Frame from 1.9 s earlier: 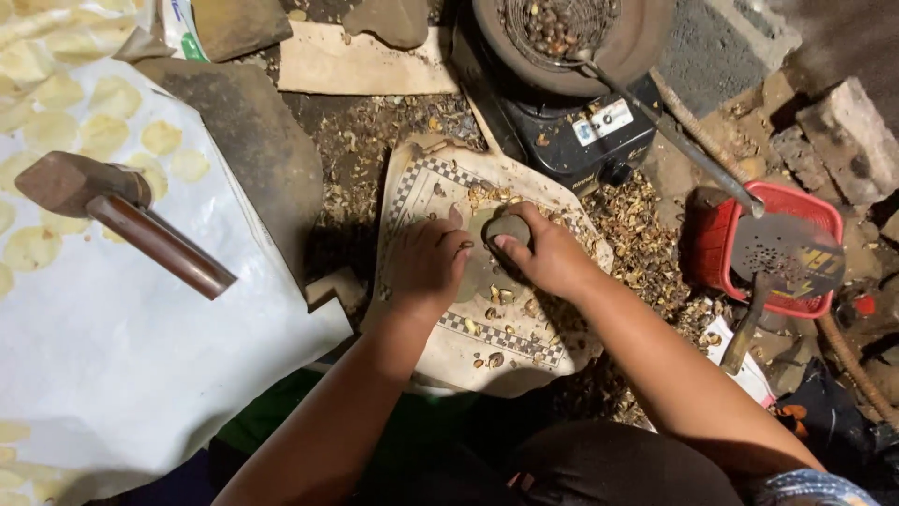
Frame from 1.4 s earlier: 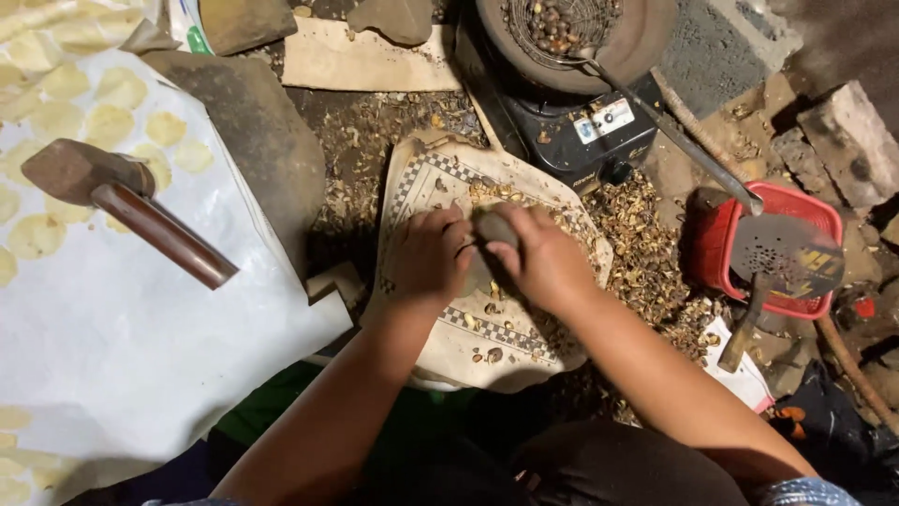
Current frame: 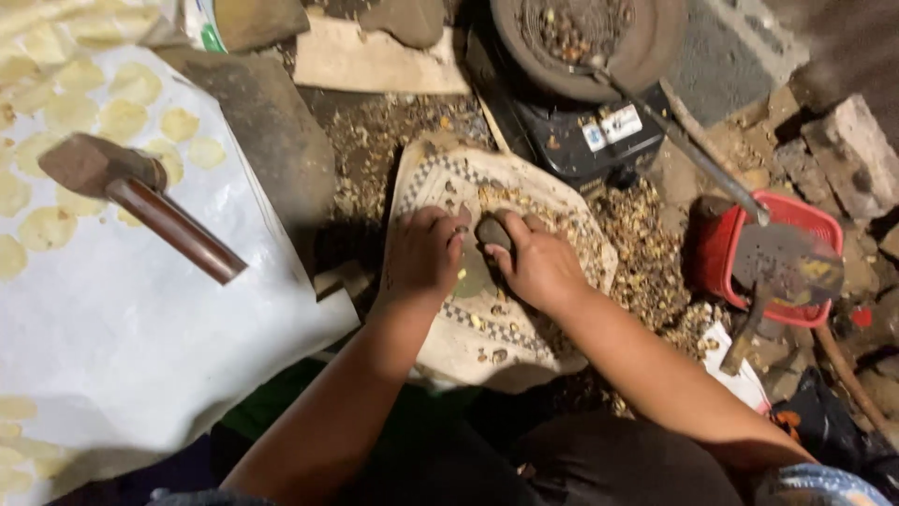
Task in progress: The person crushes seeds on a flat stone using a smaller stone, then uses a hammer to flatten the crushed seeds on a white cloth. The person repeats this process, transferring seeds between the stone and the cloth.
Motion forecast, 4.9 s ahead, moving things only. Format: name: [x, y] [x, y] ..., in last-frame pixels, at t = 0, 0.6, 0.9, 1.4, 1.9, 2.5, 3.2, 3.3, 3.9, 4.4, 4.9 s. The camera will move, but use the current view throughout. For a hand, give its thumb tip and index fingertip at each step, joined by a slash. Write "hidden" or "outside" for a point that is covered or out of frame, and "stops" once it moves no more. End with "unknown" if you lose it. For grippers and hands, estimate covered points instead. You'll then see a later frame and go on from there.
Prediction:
right hand: [496, 253]/[499, 218] [498, 237]/[501, 203] [491, 233]/[487, 207] [483, 257]/[477, 222] [488, 262]/[477, 229] [495, 238]/[497, 206] [492, 239]/[492, 196] [484, 263]/[475, 225] [486, 263]/[476, 228] [481, 250]/[484, 210] [493, 257]/[494, 220]

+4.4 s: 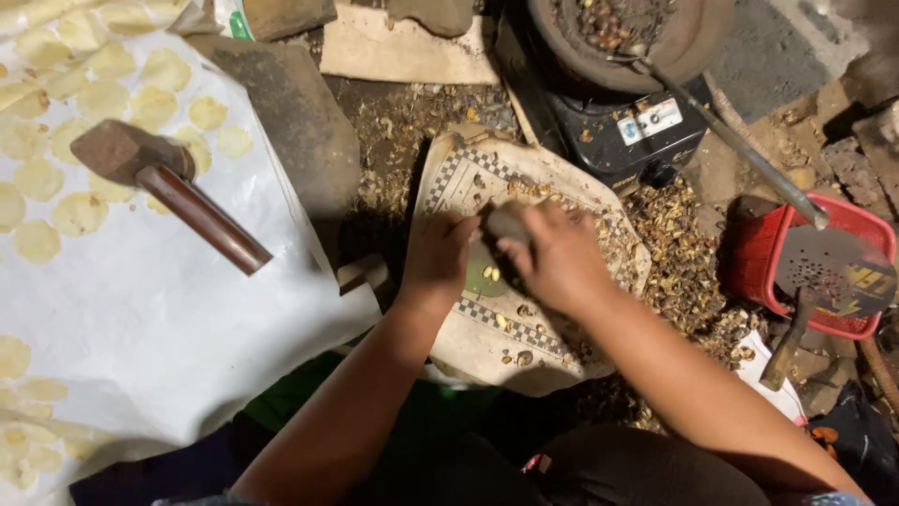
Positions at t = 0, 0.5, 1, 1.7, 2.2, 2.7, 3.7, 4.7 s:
round grey pounding stone: [506, 226] [515, 233] [509, 205] [499, 214] [556, 228] [624, 274] stops
left hand: [478, 237]/[477, 232] [490, 243]/[486, 234] [463, 222]/[467, 212] [455, 247]/[460, 207] [458, 254]/[465, 212] [470, 255]/[483, 231] [550, 320]/[549, 303] [458, 257]/[467, 280]
right hand: [504, 245]/[508, 205] [515, 253]/[518, 216] [507, 224]/[512, 189] [501, 237]/[506, 203] [555, 248]/[572, 210] [539, 285]/[545, 277] [569, 315]/[578, 343] [530, 268]/[527, 258]

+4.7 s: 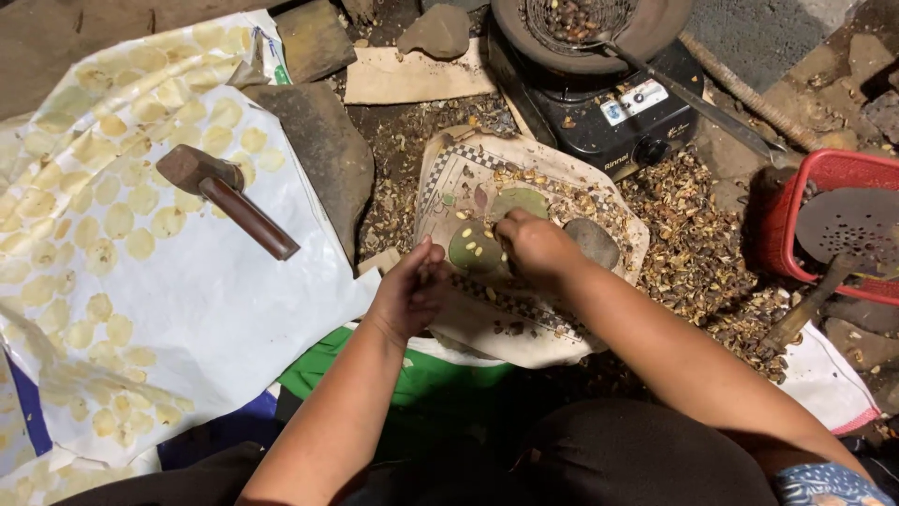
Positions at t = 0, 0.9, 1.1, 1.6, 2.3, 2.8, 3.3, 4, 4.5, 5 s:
metal hammer with brown handle: [222, 194] [222, 194] [222, 194] [222, 194] [222, 194] [222, 194] [233, 194] [319, 195] [323, 200] [288, 188]
handful of pale shelled seeds: [472, 243] [472, 243] [472, 243] [472, 243] [424, 263] [424, 249] [303, 246] [88, 241] stops
left hand: [422, 236]/[435, 258] [420, 222]/[435, 225] [443, 261]/[448, 254] [491, 291]/[493, 294] [418, 242]/[425, 242] [421, 218]/[438, 218] [168, 197]/[171, 190] [287, 204]/[288, 189] [232, 227]/[212, 210] [250, 214]/[249, 212]
right hand: [504, 248]/[503, 240] [477, 233]/[481, 229] [458, 218]/[454, 212] [503, 221]/[494, 221] [491, 256]/[497, 249] [466, 212]/[457, 176] [268, 209]/[287, 179] [342, 206]/[377, 193] [343, 212]/[372, 189] [305, 205]/[336, 187]

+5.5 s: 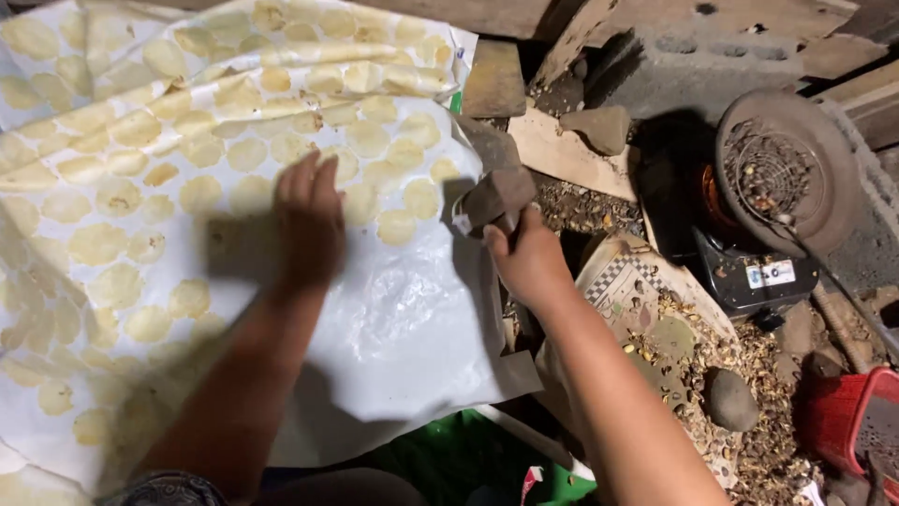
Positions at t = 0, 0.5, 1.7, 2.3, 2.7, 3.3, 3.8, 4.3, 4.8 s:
metal hammer with brown handle: [500, 222] [487, 238] [486, 228] [459, 230] [469, 235] [462, 226] [475, 204] [435, 244] [450, 233]
left hand: [345, 188]/[337, 161] [408, 199]/[406, 204] [383, 230]/[384, 234] [315, 223]/[311, 211] [394, 249]/[401, 238] [356, 241]/[356, 225] [393, 247]/[396, 214] [328, 211]/[324, 196] [400, 258]/[403, 248]
right hand: [492, 231]/[518, 221] [475, 249]/[504, 239] [467, 244]/[502, 240] [452, 248]/[481, 242] [457, 254]/[487, 249] [463, 237]/[488, 234] [468, 228]/[503, 220] [434, 262]/[462, 246] [451, 252]/[477, 245]

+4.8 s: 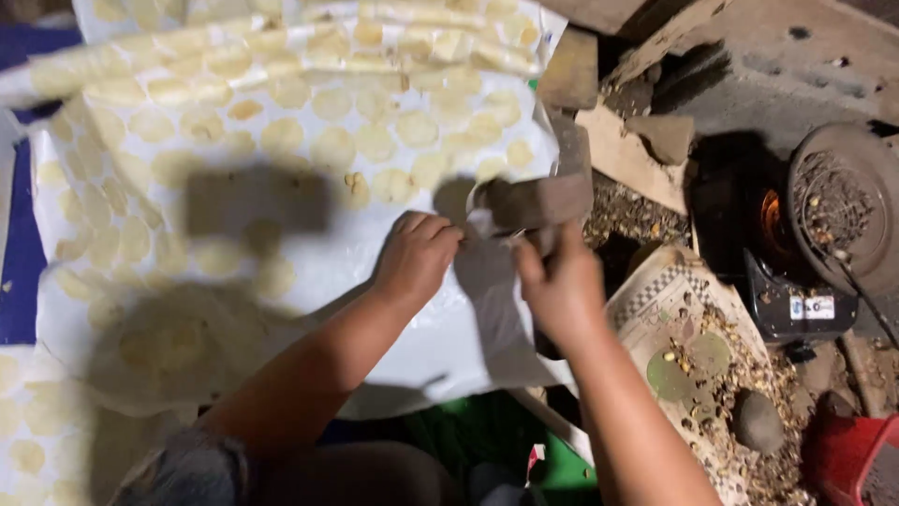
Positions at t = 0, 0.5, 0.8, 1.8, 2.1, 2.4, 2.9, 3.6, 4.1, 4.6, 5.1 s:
metal hammer with brown handle: [535, 228] [499, 251] [486, 253] [574, 182] [460, 238] [497, 194] [466, 247] [489, 205] [463, 228] [453, 277] [458, 291]
white plastic sheet with flattened yellow chips: [295, 246] [295, 246] [295, 246] [295, 246] [295, 246] [295, 246] [295, 246] [295, 246] [295, 246] [295, 246] [331, 212]
left hand: [457, 242]/[462, 233] [370, 195]/[364, 182] [380, 199]/[375, 189] [429, 230]/[436, 212] [389, 234]/[385, 207] [359, 231]/[363, 219] [377, 223]/[390, 206] [379, 222]/[392, 208] [384, 224]/[399, 209] [351, 194]/[362, 200] [374, 181]/[358, 124]
right hand: [519, 247]/[544, 245] [489, 268]/[516, 251] [475, 271]/[505, 262] [537, 209]/[567, 220] [459, 258]/[484, 248] [478, 218]/[513, 211] [462, 268]/[487, 255] [479, 228]/[509, 213] [455, 252]/[485, 237] [454, 304]/[477, 293] [457, 323]/[486, 301]

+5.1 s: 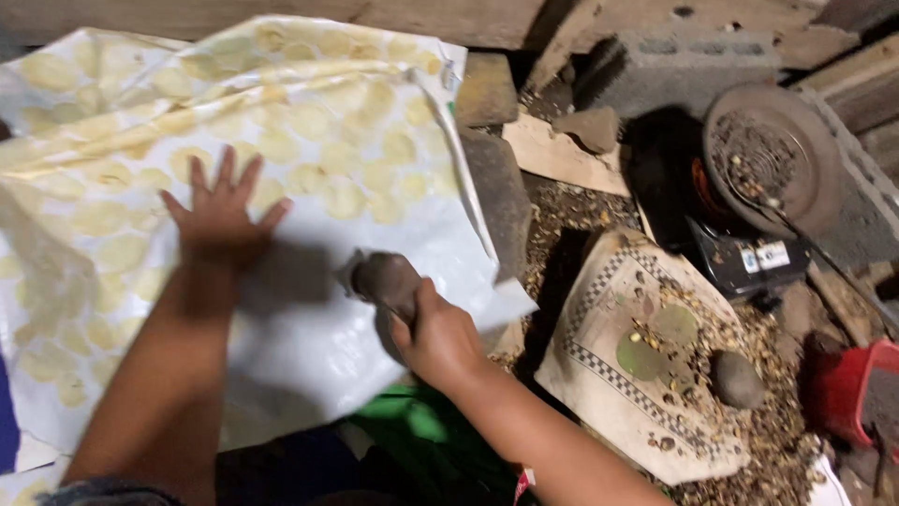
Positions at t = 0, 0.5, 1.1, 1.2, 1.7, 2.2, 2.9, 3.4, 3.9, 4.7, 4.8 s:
metal hammer with brown handle: [392, 292] [409, 269] [409, 269] [409, 269] [409, 269] [382, 258] [514, 282] [464, 257] [445, 260] [451, 239] [452, 237]
white plastic sheet with flattened yellow chips: [246, 253] [297, 195] [220, 250] stops
left hand: [287, 211]/[255, 160] [243, 170]/[222, 155] [448, 381]/[460, 371] [467, 383]/[488, 378] [491, 336]/[509, 342] [303, 268]/[311, 270] [427, 290]/[425, 283] [384, 262]/[386, 256] [380, 255]/[380, 247] [302, 257]/[314, 249] [285, 253]/[291, 241]
right hand: [399, 324]/[423, 295] [563, 309]/[563, 293] [638, 317]/[642, 321] [625, 314]/[633, 310] [532, 327]/[534, 325] [379, 279]/[409, 256] [492, 302]/[510, 288] [452, 279]/[485, 268] [602, 298]/[612, 291] [444, 264]/[462, 250] [444, 265]/[463, 249]

